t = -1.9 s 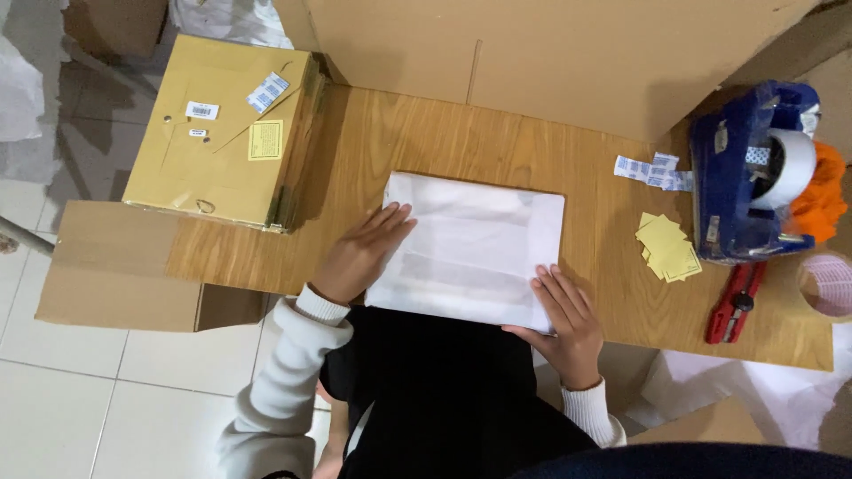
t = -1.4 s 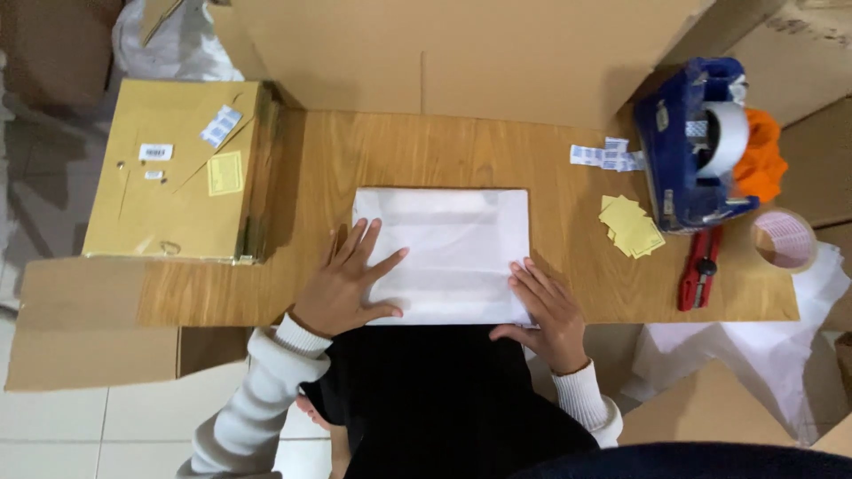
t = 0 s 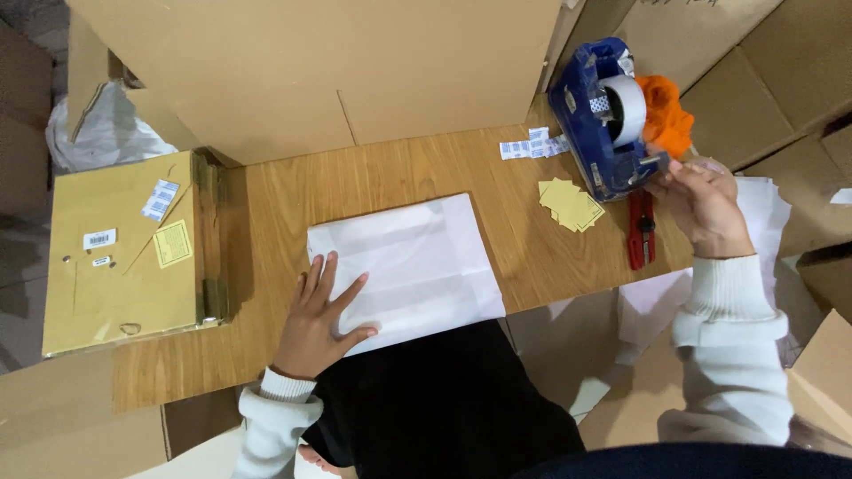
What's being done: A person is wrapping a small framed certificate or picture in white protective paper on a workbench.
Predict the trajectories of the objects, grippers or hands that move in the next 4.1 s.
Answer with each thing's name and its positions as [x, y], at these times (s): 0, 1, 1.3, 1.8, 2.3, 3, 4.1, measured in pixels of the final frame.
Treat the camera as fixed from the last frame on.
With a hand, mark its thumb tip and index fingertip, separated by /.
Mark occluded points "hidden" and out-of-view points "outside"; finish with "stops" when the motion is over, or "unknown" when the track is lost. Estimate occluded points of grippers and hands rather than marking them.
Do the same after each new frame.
strip of clear tape: hidden hidden [648, 171] [621, 200] [482, 254] [387, 292] [371, 297]
left hand: [375, 331]/[365, 276] [375, 332]/[363, 278] [375, 332]/[363, 279] [374, 331]/[363, 281] [375, 332]/[361, 284] [375, 335]/[359, 288] [373, 335]/[362, 294]
right hand: [668, 165]/[676, 175] [701, 174]/[645, 192] [669, 162]/[639, 181] [632, 192]/[618, 211] [490, 255]/[478, 250] [394, 285]/[395, 293] [384, 299]/[374, 295]

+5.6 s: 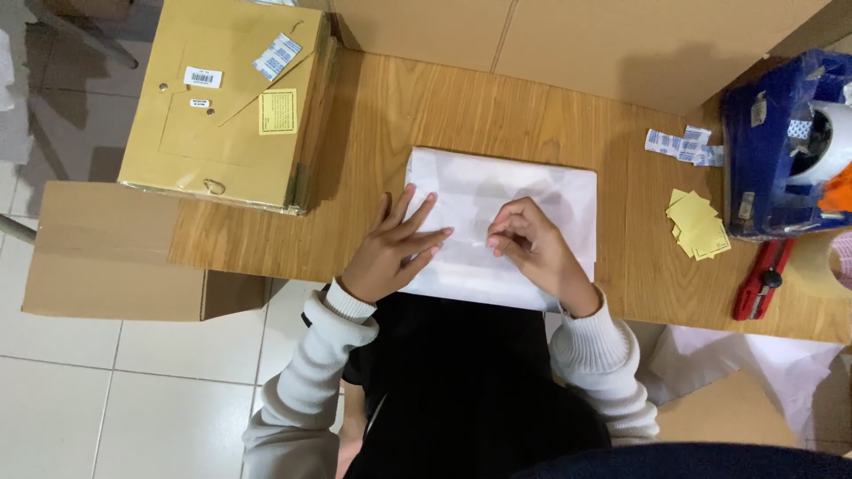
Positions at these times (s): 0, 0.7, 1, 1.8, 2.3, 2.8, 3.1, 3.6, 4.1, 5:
white paper-wrapped package: [498, 228] [498, 228] [498, 228] [498, 228] [498, 228] [498, 228] [498, 228] [492, 256] [360, 336] [275, 394]
left hand: [437, 248]/[452, 236] [437, 249]/[453, 240] [437, 249]/[452, 239] [438, 248]/[454, 239] [436, 247]/[452, 238] [435, 247]/[448, 237] [394, 209]/[395, 186] [416, 265]/[404, 232] [270, 404]/[280, 362] [256, 450]/[248, 450]
right hand: [491, 240]/[496, 222] [492, 247]/[497, 232] [489, 245]/[494, 231] [474, 242]/[503, 212] [508, 248]/[546, 246] [519, 303]/[516, 263] [622, 261]/[609, 244] [573, 266]/[580, 257] [435, 327]/[437, 292] [460, 303]/[448, 300]

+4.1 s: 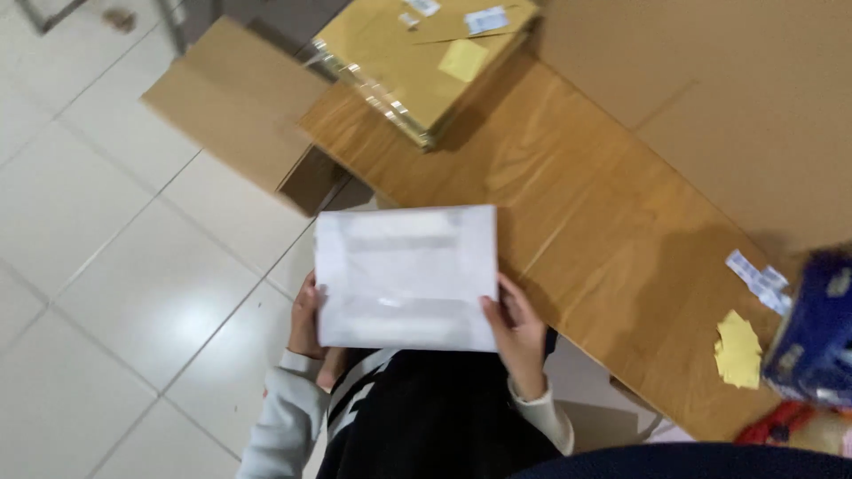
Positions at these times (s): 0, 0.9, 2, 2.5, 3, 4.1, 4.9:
white paper-wrapped package: [406, 278] [287, 293] [297, 280] [295, 278] [300, 276] [299, 282] [292, 281]
left hand: [309, 284]/[324, 262] [251, 325]/[239, 324] [266, 309]/[258, 315] [270, 316]/[250, 317] [315, 274]/[283, 260] [332, 315]/[302, 281] [299, 274]/[265, 260]
right hand: [484, 302]/[499, 276] [489, 308]/[479, 299] [467, 303]/[460, 300] [474, 301]/[466, 299] [477, 304]/[467, 299] [467, 304]/[456, 302] [476, 305]/[463, 304]

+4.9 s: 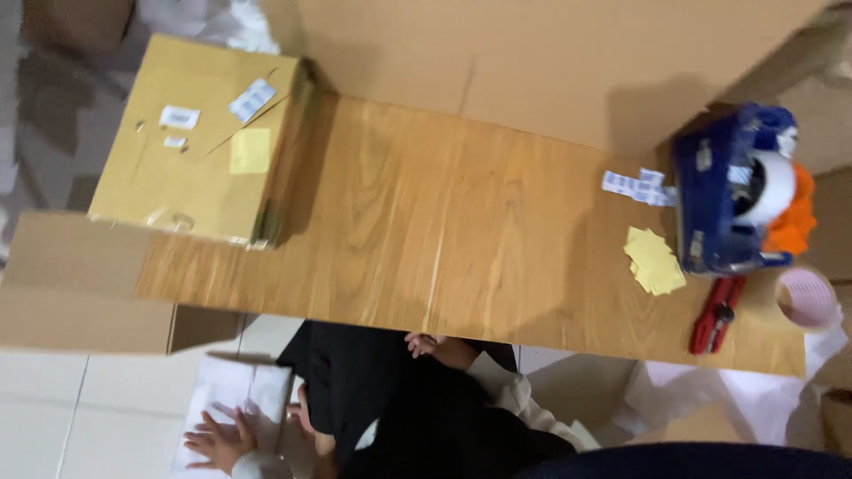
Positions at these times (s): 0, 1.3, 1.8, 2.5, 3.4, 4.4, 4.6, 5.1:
white paper-wrapped package: [236, 415] [218, 446] stops
sheet of white wrapping paper: hidden [758, 384] [760, 385] outside [478, 282] [455, 260] [452, 264] [466, 254]
left hand: [238, 406]/[199, 410] [413, 328]/[409, 309] [417, 329]/[418, 311] [452, 369]/[463, 353] [370, 289]/[328, 245] [391, 329]/[374, 296] [391, 328]/[377, 295] [415, 333]/[391, 294]
right hand: [414, 339]/[406, 342] [641, 389]/[646, 378] [708, 381]/[708, 380] outside [466, 459]/[460, 458] [556, 363]/[554, 339] [605, 354]/[603, 360] [613, 364]/[616, 356]

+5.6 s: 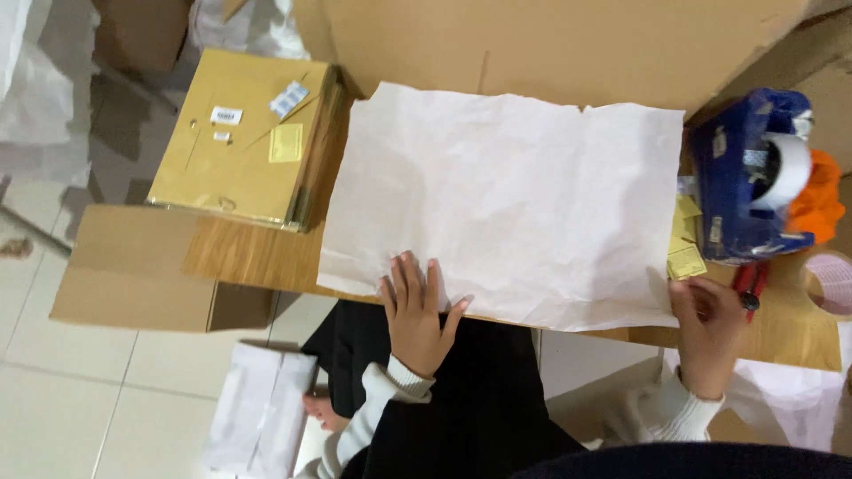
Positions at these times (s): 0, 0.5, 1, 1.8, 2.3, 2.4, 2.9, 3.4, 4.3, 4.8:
white picture frame with green corners and tan back: [241, 133] [241, 133] [258, 147] [265, 211] [497, 255] [504, 263] [477, 330] [414, 250] [499, 325] [487, 264]
left hand: [468, 301]/[432, 261] [429, 289]/[395, 251] [291, 239]/[278, 206] [156, 337]/[141, 292] [370, 281]/[406, 260] [374, 282]/[415, 260] [332, 284]/[401, 264] [316, 309]/[336, 267] [421, 347]/[419, 295] [403, 279]/[399, 245]
right hand: [674, 288]/[683, 286] [512, 323]/[516, 294] [522, 316]/[523, 301] [528, 310]/[530, 293] [512, 335]/[547, 280] [522, 338]/[552, 290] [567, 317]/[546, 308] [548, 328]/[491, 296] [588, 289]/[550, 295] [539, 313]/[546, 260]

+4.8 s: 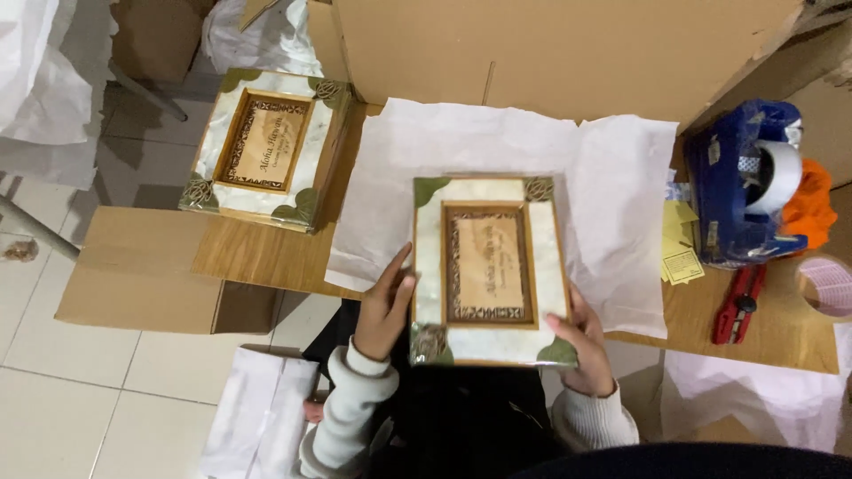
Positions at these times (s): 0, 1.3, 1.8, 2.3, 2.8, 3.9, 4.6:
white picture frame with green corners and tan back: [490, 269] [495, 213] [486, 219] stops
left hand: [409, 281]/[405, 248] [421, 249]/[421, 223] [416, 270]/[412, 238] [417, 271]/[413, 239] [447, 339]/[439, 296] [435, 302]/[436, 294] [436, 281]/[432, 280]
right hand: [542, 316]/[548, 265] [486, 290]/[518, 239] [490, 296]/[512, 243] [488, 298]/[512, 245] [530, 313]/[542, 272] [565, 325]/[568, 315] [568, 281]/[573, 287]

